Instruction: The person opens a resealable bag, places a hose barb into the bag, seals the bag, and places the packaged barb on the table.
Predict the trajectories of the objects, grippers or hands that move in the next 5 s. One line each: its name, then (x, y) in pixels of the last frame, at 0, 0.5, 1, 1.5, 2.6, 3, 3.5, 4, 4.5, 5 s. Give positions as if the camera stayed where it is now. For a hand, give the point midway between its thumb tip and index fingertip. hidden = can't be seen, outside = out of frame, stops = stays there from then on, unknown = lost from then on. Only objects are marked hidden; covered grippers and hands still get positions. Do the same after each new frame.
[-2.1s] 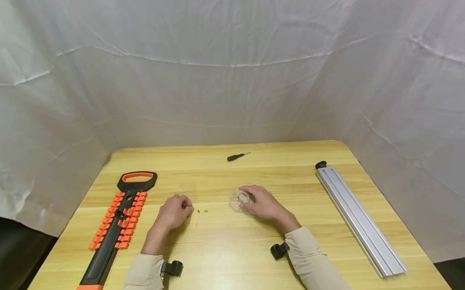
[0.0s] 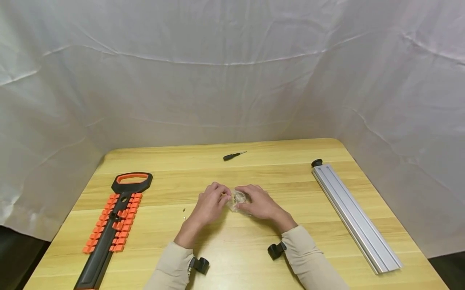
left hand: (232, 197) (216, 191) (197, 193) (186, 198) (185, 207) (193, 196) (215, 194) (231, 196) (228, 195) (215, 193)

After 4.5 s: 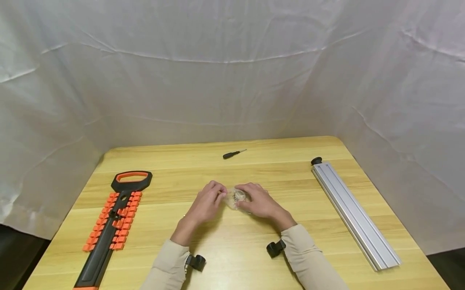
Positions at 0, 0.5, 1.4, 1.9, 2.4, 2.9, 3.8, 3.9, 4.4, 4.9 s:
left hand: (228, 194) (215, 191) (202, 204) (205, 210) (206, 208) (213, 201) (229, 194) (230, 194) (231, 193) (217, 192)

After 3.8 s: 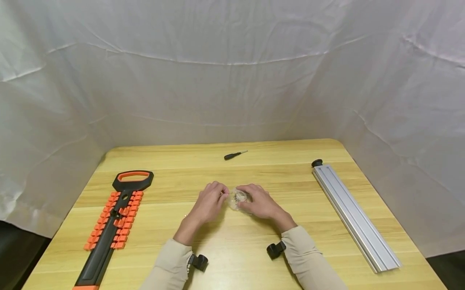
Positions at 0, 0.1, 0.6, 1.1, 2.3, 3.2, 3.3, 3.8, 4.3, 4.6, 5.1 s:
left hand: (230, 195) (232, 195) (233, 194) (219, 193) (197, 208) (202, 204) (204, 202) (217, 197) (229, 196) (233, 196) (228, 194)

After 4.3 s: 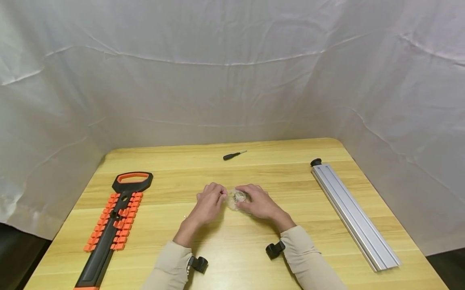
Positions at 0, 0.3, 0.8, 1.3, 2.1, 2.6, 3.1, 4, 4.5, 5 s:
left hand: (228, 196) (232, 196) (227, 194) (210, 198) (198, 214) (189, 217) (187, 217) (213, 201) (230, 195) (234, 196)

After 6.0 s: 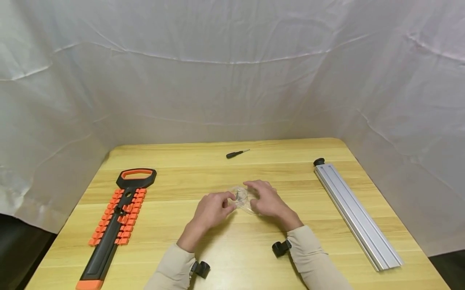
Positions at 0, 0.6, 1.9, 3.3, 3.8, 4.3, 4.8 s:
clear resealable plastic bag: (242, 199) (247, 201) (241, 199) (238, 191) (238, 189) (240, 187) (240, 184)
left hand: (237, 204) (235, 204) (224, 190) (231, 167) stops
right hand: (249, 192) (259, 191) (261, 202) (254, 212) (250, 210) (256, 179) (255, 177)

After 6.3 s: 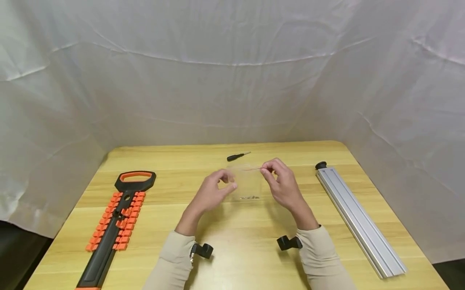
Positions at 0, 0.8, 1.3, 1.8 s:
clear resealable plastic bag: (245, 183) (242, 187) (242, 192) (242, 194)
right hand: (262, 171) (255, 176) (252, 179) (251, 180)

